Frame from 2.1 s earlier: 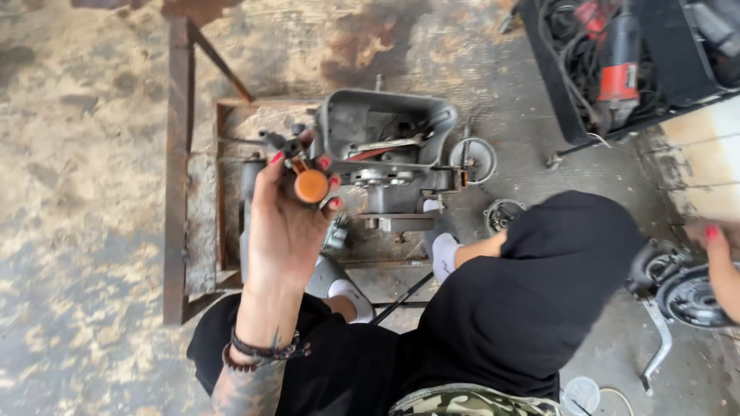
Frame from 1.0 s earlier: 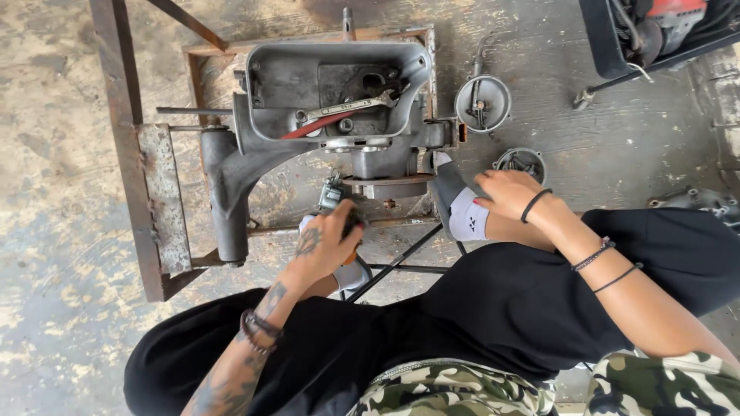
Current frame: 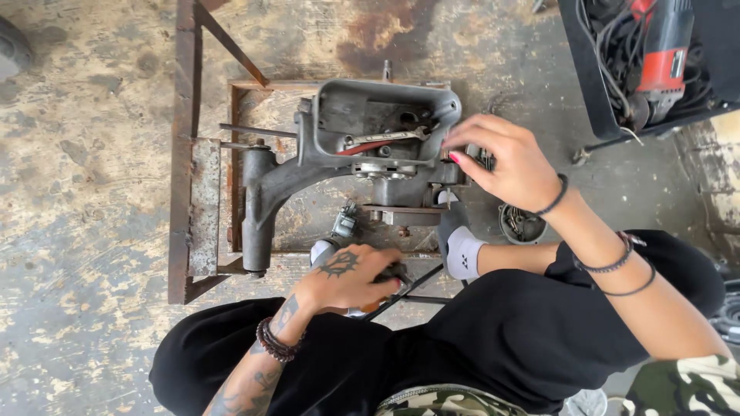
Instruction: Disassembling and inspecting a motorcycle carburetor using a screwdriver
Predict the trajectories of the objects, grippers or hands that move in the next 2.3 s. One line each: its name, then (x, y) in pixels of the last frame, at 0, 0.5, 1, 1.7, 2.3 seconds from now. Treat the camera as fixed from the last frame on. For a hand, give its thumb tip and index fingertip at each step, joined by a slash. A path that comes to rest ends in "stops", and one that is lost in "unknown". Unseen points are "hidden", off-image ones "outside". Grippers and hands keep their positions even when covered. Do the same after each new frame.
carburetor with orange float: (387, 283) (370, 246) (352, 239) (337, 239) (301, 255)
red toothbrush: (364, 147) (364, 147) (355, 146) (367, 106) (411, 56)
gray metal fuel inlet cap: hidden (377, 218) (355, 210) (336, 209) (296, 223)
left hand: (398, 281)/(391, 273) (372, 225)/(392, 219) (345, 216)/(375, 215) (327, 215)/(358, 212) (286, 236)/(317, 235)
right hand: (452, 155)/(444, 149) (396, 137)/(388, 133) (370, 148)/(373, 135) (381, 116)/(377, 104) (416, 27)/(421, 35)

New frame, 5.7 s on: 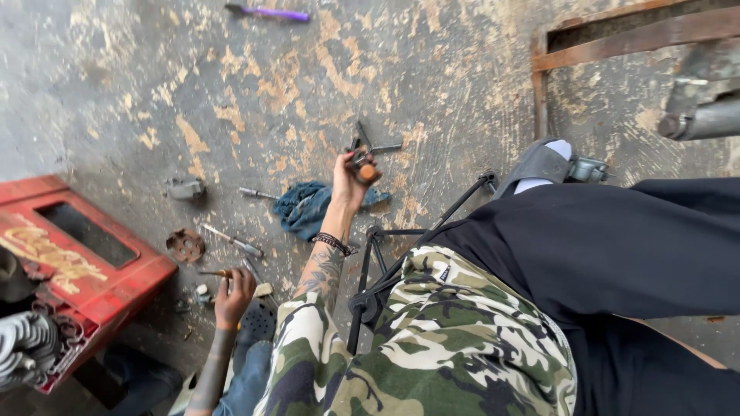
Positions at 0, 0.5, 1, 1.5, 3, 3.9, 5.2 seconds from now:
carburetor with orange float: (362, 163) (567, 213) (655, 322) (620, 293) (379, 164) hidden (499, 152)
yellow and red screwdriver: hidden hidden hidden (166, 303) hidden hidden (566, 162)
gray metal fuel inlet cap: hidden (564, 181) (659, 291) (618, 259) hidden hidden hidden
left hand: (351, 152)/(364, 150) (563, 205)/(592, 175) (665, 352)/(693, 269) (625, 330)/(653, 236) (385, 149)/(379, 149) (318, 210)/(298, 171) (514, 168)/(497, 173)

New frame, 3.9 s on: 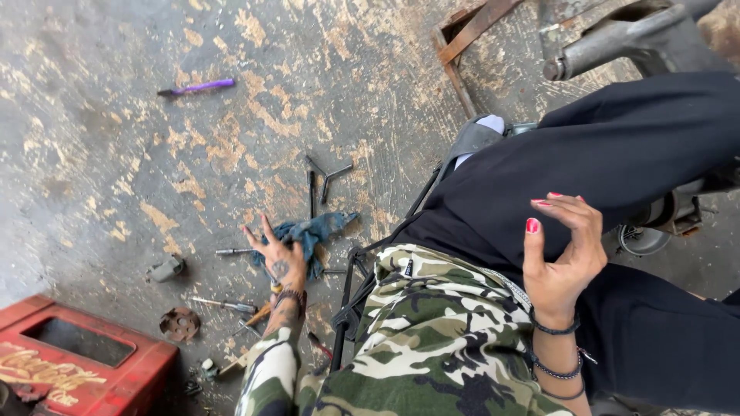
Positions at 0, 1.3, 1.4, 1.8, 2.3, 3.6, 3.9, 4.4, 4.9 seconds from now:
carburetor with orange float: hidden (398, 133) (556, 126) outside outside outside outside outside outside
yellow and red screwdriver: hidden (457, 123) (638, 144) hidden hidden outside outside outside outside
left hand: (292, 246)/(261, 215) (419, 143)/(406, 152) (575, 160)/(545, 160) outside outside outside outside outside outside
right hand: (538, 215)/(540, 212) (654, 247)/(645, 234) outside outside outside outside outside outside outside

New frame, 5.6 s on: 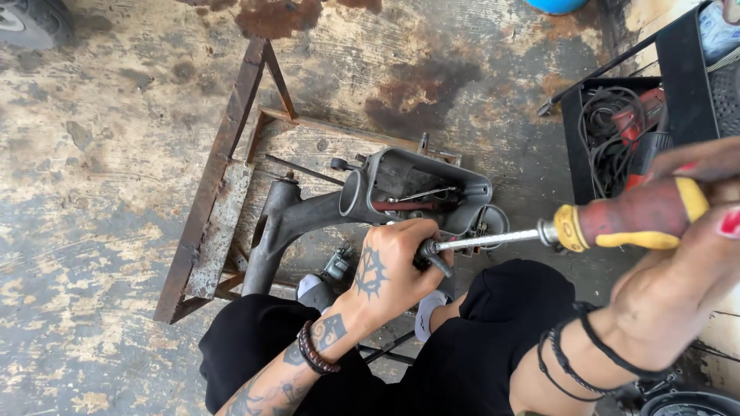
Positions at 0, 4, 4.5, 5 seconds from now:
carburetor with orange float: (428, 255) (434, 276) (433, 275) (423, 277)
yellow and red screwdriver: (572, 228) hidden (593, 207) (611, 245)
gray metal fuel inlet cap: (434, 253) (453, 261) (450, 262) (452, 255)
left hand: (440, 249)/(423, 257) (439, 237)/(432, 272) (435, 237)/(428, 270) (430, 230)/(426, 259)

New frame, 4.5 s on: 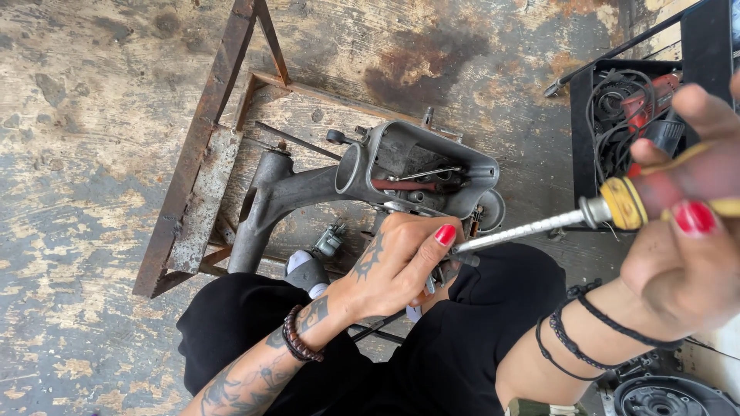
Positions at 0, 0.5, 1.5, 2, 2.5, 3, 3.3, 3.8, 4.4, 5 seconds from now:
carburetor with orange float: (443, 268) (431, 269) (443, 251) (446, 244) (446, 240) (445, 237) (445, 238) (448, 239) (450, 239) (437, 246)
yellow and red screwdriver: (624, 202) (643, 246) (559, 252) (549, 251) (548, 254) (548, 251) (542, 253) (545, 258) (545, 260) (541, 262)
gray metal fuel inlet cap: (462, 255) (465, 248) (471, 232) (469, 239) (475, 237) (473, 235) (473, 236) (477, 239) (480, 242) (478, 246)
left hand: (450, 228)/(436, 261) (443, 219)/(434, 249) (480, 251)/(461, 243) (455, 252)/(461, 213) (465, 239)/(463, 217) (452, 240)/(457, 220) (456, 240)/(456, 222) (463, 241)/(463, 222) (464, 240)/(464, 223) (472, 237)/(455, 227)
right hand: (681, 201)/(734, 122) (635, 276)/(632, 244) (491, 256)/(495, 234) (477, 250)/(484, 239) (472, 257)/(485, 231) (478, 254)/(492, 235) (474, 247)/(484, 238) (477, 266)/(488, 235) (477, 258)/(488, 246) (468, 261)/(475, 232)

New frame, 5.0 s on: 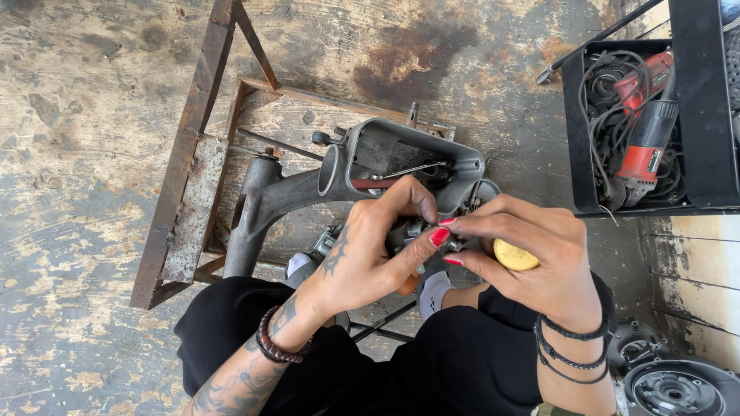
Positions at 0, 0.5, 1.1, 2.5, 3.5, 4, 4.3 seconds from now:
carburetor with orange float: (410, 243) (408, 243) (402, 256) (452, 267) hidden hidden hidden
yellow and red screwdriver: (516, 253) (553, 230) (523, 242) outside hidden hidden hidden
gray metal fuel inlet cap: (453, 240) (484, 214) (457, 246) (739, 260) (504, 283) (499, 285) (509, 285)
left hand: (443, 231)/(429, 223) (456, 247)/(449, 216) (454, 261)/(452, 234) (483, 271)/(473, 270) unknown
right hand: (445, 255)/(449, 226) (484, 226)/(494, 205) (471, 259)/(480, 238) (722, 271)/outside (501, 288)/(510, 285) (497, 289)/(504, 286) (503, 285)/(512, 286)

